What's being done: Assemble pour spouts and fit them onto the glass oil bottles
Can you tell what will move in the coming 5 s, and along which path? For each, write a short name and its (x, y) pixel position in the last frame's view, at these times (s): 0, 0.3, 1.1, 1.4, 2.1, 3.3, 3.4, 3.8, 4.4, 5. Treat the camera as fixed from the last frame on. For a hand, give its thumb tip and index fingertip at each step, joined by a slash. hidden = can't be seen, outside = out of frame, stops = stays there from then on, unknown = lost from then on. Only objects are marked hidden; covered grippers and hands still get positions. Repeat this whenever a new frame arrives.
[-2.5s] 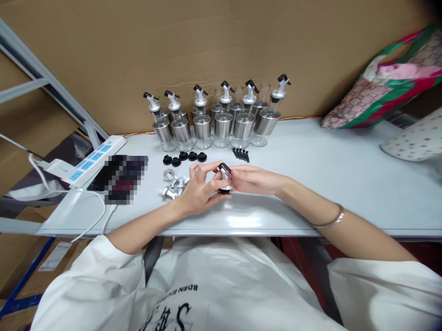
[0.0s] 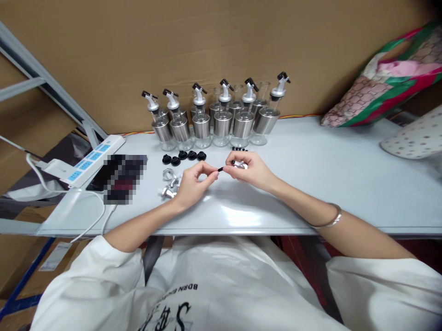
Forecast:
silver pour spout with black stopper: (240, 165) (245, 163) (237, 171) (235, 178) (234, 181) (233, 184) stops
black spout lever cap: (220, 169) (219, 163) (218, 160) (224, 167) (227, 174) (225, 179) stops
left hand: (218, 173)/(216, 174) (217, 166)/(215, 168) (219, 168)/(213, 169) (224, 174)/(217, 176) (228, 181)/(220, 179) (228, 185)/(223, 187) (228, 184)/(223, 187) (228, 185)/(222, 187) (225, 180)/(221, 181) (225, 185)/(227, 175)
right hand: (220, 168)/(230, 172) (225, 161)/(225, 163) (233, 154)/(227, 160) (227, 150)/(222, 169) (226, 154)/(222, 171) (221, 168)/(221, 174) (221, 169)/(221, 174) (222, 169)/(222, 175) (219, 167)/(221, 175) (218, 173)/(225, 186)

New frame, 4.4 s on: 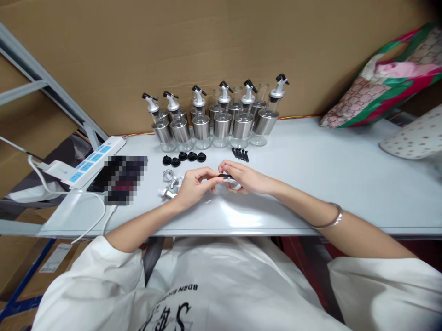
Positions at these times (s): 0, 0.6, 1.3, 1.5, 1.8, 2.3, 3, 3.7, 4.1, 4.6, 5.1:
silver pour spout with black stopper: (233, 184) (233, 185) (229, 183) (224, 174) (222, 171) (234, 159) (239, 156) (241, 138) (251, 132) (246, 131) (234, 130)
black spout lever cap: (224, 176) (225, 179) (219, 174) (214, 168) (214, 167) (225, 154) (227, 151) (243, 127) (264, 119) (262, 118) (245, 117)
glass oil bottle with steel sleeve: hidden hidden hidden hidden hidden hidden (157, 124) (135, 94) (214, 156) (222, 166) (224, 172)
left hand: (225, 181)/(221, 182) (225, 186)/(227, 176) (220, 177)/(221, 172) (215, 172)/(216, 168) (215, 171)/(213, 166) (180, 127)/(146, 96) (139, 95)/(163, 110) (127, 56)/(123, 50) (227, 148)/(238, 148) (219, 158)/(226, 162) (222, 155)/(225, 131)
right hand: (219, 168)/(221, 175) (218, 174)/(225, 187) (218, 165)/(220, 180) (219, 165)/(221, 166) (220, 167)/(220, 170) (231, 144)/(234, 161) (238, 140)/(234, 160) (239, 147)/(235, 131) (250, 144)/(244, 128) (241, 158)/(256, 119) (230, 165)/(239, 122)

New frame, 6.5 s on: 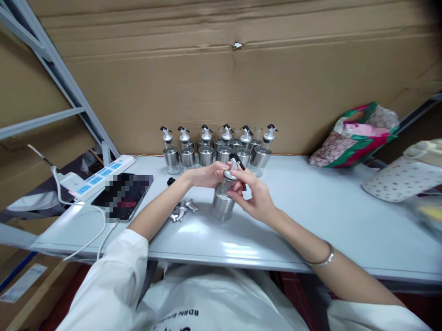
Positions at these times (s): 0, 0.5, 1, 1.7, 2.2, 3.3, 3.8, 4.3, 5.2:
silver pour spout with black stopper: (232, 172) (231, 175) (233, 177) (238, 172) (176, 122) (162, 129) (169, 126) stops
black spout lever cap: (236, 160) (233, 165) (235, 168) (239, 163) (174, 111) (160, 122) (168, 122) stops
glass oil bottle with steel sleeve: (223, 201) (223, 202) (225, 201) (228, 198) (179, 157) (169, 153) (170, 150) (170, 150) hidden
left hand: (232, 169)/(234, 188) (231, 175)/(232, 187) (232, 176)/(243, 184) (241, 186)/(234, 179) (182, 137)/(175, 135) (167, 138)/(162, 138) (172, 144)/(167, 144) (177, 150)/(171, 134) (165, 156)/(161, 147)
right hand: (230, 190)/(228, 173) (231, 191)/(230, 179) (234, 188)/(228, 185) (250, 185)/(249, 174) (245, 189)/(244, 179) (238, 191)/(233, 182) (235, 193)/(229, 184) (233, 193)/(227, 185) (201, 233)/(192, 219)

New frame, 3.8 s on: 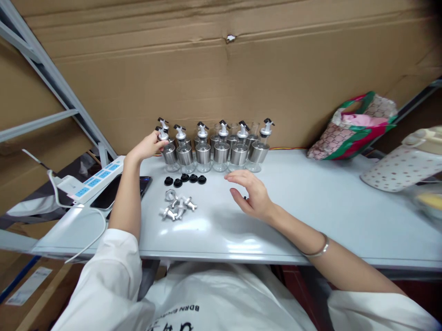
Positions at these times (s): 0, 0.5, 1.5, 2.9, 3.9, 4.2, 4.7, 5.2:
silver spout body: (191, 203) (191, 203) (191, 203) (224, 196) (225, 201) stops
small black spout tip: hidden hidden hidden hidden (243, 194) (238, 192) (230, 193) hidden
left hand: (169, 143)/(164, 143) (174, 149)/(167, 133) (161, 156)/(158, 147) (231, 216)/(230, 202) (232, 216)/(233, 207) stops
right hand: (233, 190)/(225, 181) (231, 190)/(224, 182) (200, 231)/(191, 217) (226, 188)/(221, 191) (244, 193)/(242, 198) (239, 190)/(238, 196) (227, 189)/(229, 195) (227, 196)/(232, 195)

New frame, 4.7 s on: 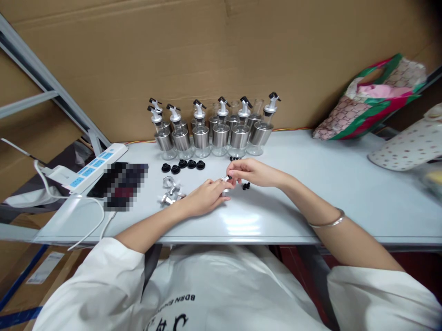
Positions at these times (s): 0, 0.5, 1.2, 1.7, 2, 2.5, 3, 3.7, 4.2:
silver spout body: (226, 184) (227, 187) (226, 186) (221, 179) (221, 179) (223, 181) (219, 183) (219, 170) (222, 165)
left hand: (230, 199)/(233, 191) (231, 201)/(233, 192) (231, 201)/(232, 194) (227, 193)/(226, 187) (220, 190)/(225, 189) (217, 193)/(225, 191) (212, 190)/(217, 184) (205, 172)/(206, 164) (165, 168)/(166, 166)
right hand: (226, 174)/(229, 180) (227, 181)/(232, 179) (222, 174)/(236, 178) (227, 172)/(222, 176) (227, 172)/(223, 178) (225, 175)/(232, 185) (223, 174)/(237, 184) (224, 166)/(224, 171) (230, 160)/(225, 161)

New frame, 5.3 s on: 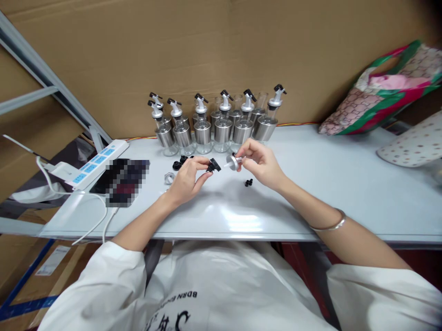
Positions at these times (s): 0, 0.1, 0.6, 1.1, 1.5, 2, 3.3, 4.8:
silver spout body: (232, 163) (231, 163) (224, 168) (224, 170) (225, 172) (223, 173) (222, 168) (219, 183)
black round stopper: (214, 165) (214, 166) (217, 170) (217, 171) (219, 173) (217, 175) (220, 173) (218, 179)
left hand: (209, 174)/(206, 170) (209, 175)/(207, 170) (211, 176)/(211, 174) (213, 178)/(214, 178) (215, 181)/(216, 181) (215, 181)/(216, 178) (223, 178)/(216, 173) (218, 187)/(213, 179)
right hand: (239, 161)/(240, 159) (239, 162)/(239, 159) (228, 167)/(231, 165) (229, 170)/(231, 168) (228, 174)/(231, 172) (225, 174)/(230, 174) (225, 178)/(218, 169) (224, 185)/(222, 182)

